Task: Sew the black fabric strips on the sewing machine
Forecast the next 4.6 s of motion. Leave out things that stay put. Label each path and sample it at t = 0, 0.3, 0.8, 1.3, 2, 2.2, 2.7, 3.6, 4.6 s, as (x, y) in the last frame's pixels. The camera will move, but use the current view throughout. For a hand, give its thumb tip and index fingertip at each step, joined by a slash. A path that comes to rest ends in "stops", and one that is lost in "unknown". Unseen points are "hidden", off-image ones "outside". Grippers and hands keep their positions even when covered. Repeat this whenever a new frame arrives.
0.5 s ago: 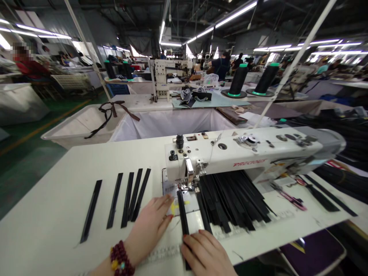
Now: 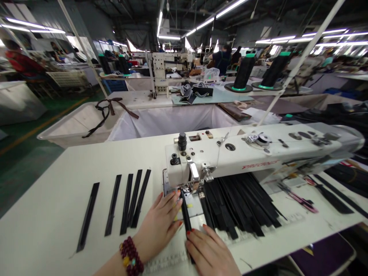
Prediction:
black fabric strip: (187, 220) (186, 219) (188, 224) (185, 209) (182, 198) (181, 196) (170, 197) (142, 200) (142, 200)
black fabric strip: hidden hidden hidden hidden hidden hidden (216, 208) (194, 235) (187, 221)
left hand: (179, 220)/(184, 203) (178, 218)/(183, 201) (180, 226)/(185, 207) (178, 211)/(181, 195) (178, 208)/(179, 198) (178, 208)/(179, 199) (172, 185)/(176, 187) (178, 223)/(184, 209) (180, 217)/(184, 200)
right hand: (196, 253)/(187, 245) (195, 253)/(186, 245) outside/(192, 259) (186, 255)/(186, 233) (178, 223)/(180, 206) (177, 218)/(179, 201) (226, 215)/(215, 203) unknown

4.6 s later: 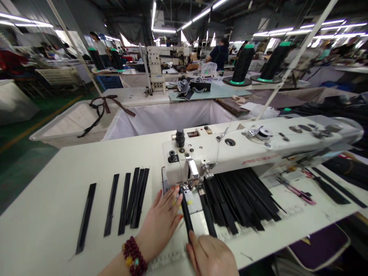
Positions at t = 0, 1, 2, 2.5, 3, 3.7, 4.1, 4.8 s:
black fabric strip: (187, 218) (187, 214) (181, 194) (178, 212) (175, 242) (187, 216) stops
left hand: (180, 213)/(184, 197) (180, 207)/(179, 194) (175, 194)/(178, 191) unknown
right hand: (192, 243)/(190, 235) (182, 247)/(188, 229) (185, 201)/(181, 195) (185, 201)/(181, 196) unknown

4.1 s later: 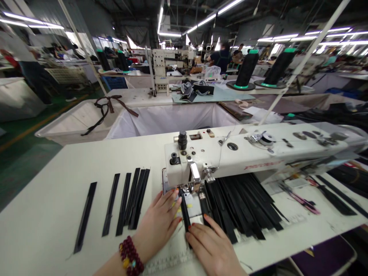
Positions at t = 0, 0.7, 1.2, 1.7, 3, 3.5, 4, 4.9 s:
black fabric strip: (186, 218) (187, 218) (184, 204) (182, 198) hidden hidden (136, 190) (136, 190)
black fabric strip: (206, 210) (206, 210) (206, 210) hidden (203, 222) hidden hidden (185, 212)
left hand: (178, 216)/(182, 200) (180, 222)/(183, 205) (179, 208)/(179, 198) (179, 208)/(179, 201) (178, 206)/(178, 198) (171, 185)/(178, 187) (162, 228)/(176, 211) (177, 211)/(182, 196)
right hand: (198, 246)/(187, 237) (190, 259)/(190, 245) (185, 228)/(184, 219) (184, 207)/(180, 201) (205, 264)/(199, 249) unknown

